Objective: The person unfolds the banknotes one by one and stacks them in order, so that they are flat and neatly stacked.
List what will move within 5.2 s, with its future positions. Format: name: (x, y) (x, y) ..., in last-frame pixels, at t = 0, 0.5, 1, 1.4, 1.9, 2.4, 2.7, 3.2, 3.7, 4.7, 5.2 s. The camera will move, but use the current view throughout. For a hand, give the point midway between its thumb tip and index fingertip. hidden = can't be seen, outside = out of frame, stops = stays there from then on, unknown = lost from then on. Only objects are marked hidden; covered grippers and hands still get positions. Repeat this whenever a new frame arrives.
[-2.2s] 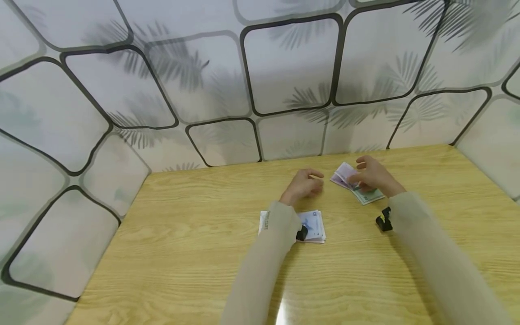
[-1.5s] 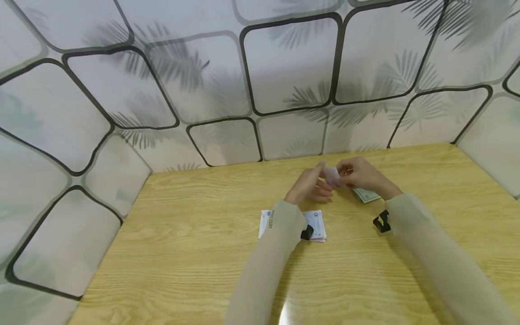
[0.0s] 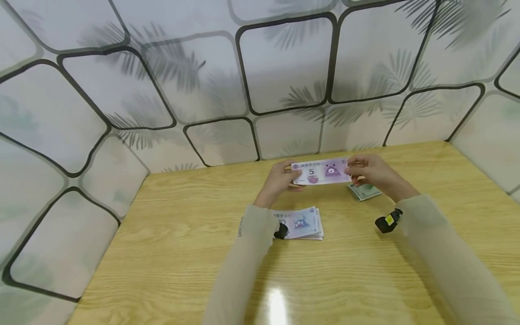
purple 5 banknote: (322, 172) (314, 171) (310, 175) (303, 180) (296, 190) (288, 199) (289, 206) (289, 215) (289, 219) (288, 224) (291, 223)
left hand: (301, 168) (288, 169) (281, 172) (273, 177) (267, 185) (263, 190) (264, 197) (265, 206) (265, 210) (263, 211) (276, 200)
right hand: (343, 170) (339, 169) (336, 175) (330, 180) (324, 188) (318, 199) (317, 205) (314, 212) (313, 213) (316, 212) (336, 196)

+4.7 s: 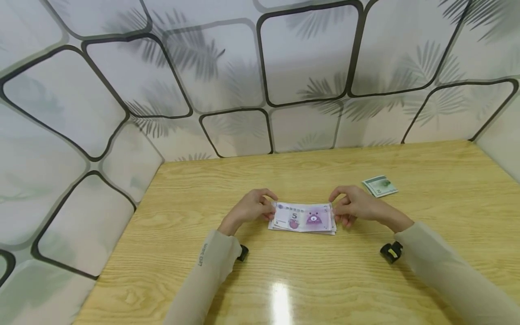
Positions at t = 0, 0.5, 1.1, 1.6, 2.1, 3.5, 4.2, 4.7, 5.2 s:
green 2 banknote: (380, 187) (380, 187) (380, 187) (380, 187) (380, 187) (383, 185) (378, 187) (381, 193) (395, 186)
left hand: (276, 204) (290, 194) (311, 189) (324, 187) (334, 182) (352, 186) (355, 178) (372, 183) (361, 173)
right hand: (330, 207) (351, 192) (373, 185) (383, 180) (387, 175) (378, 182) (371, 185) (370, 187) (382, 186)

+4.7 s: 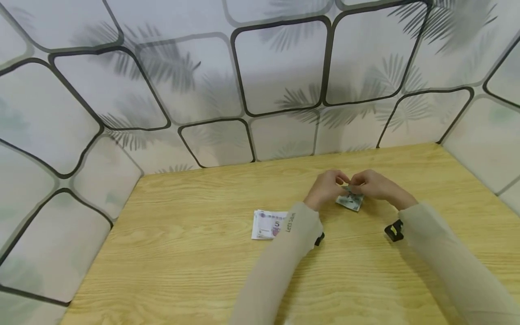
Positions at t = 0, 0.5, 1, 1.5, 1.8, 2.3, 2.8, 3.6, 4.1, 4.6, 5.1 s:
green 2 banknote: (350, 199) (361, 192) (345, 183) (336, 178) (329, 181) (318, 184) (311, 187) (298, 195) (293, 200) (287, 205) (284, 212)
left hand: (349, 187) (339, 178) (322, 172) (310, 174) (302, 174) (292, 180) (284, 183) (272, 188) (266, 193) (262, 196) (260, 201)
right hand: (348, 191) (359, 189) (355, 185) (352, 182) (348, 180) (341, 182) (337, 184) (322, 188) (318, 192) (312, 197) (309, 204)

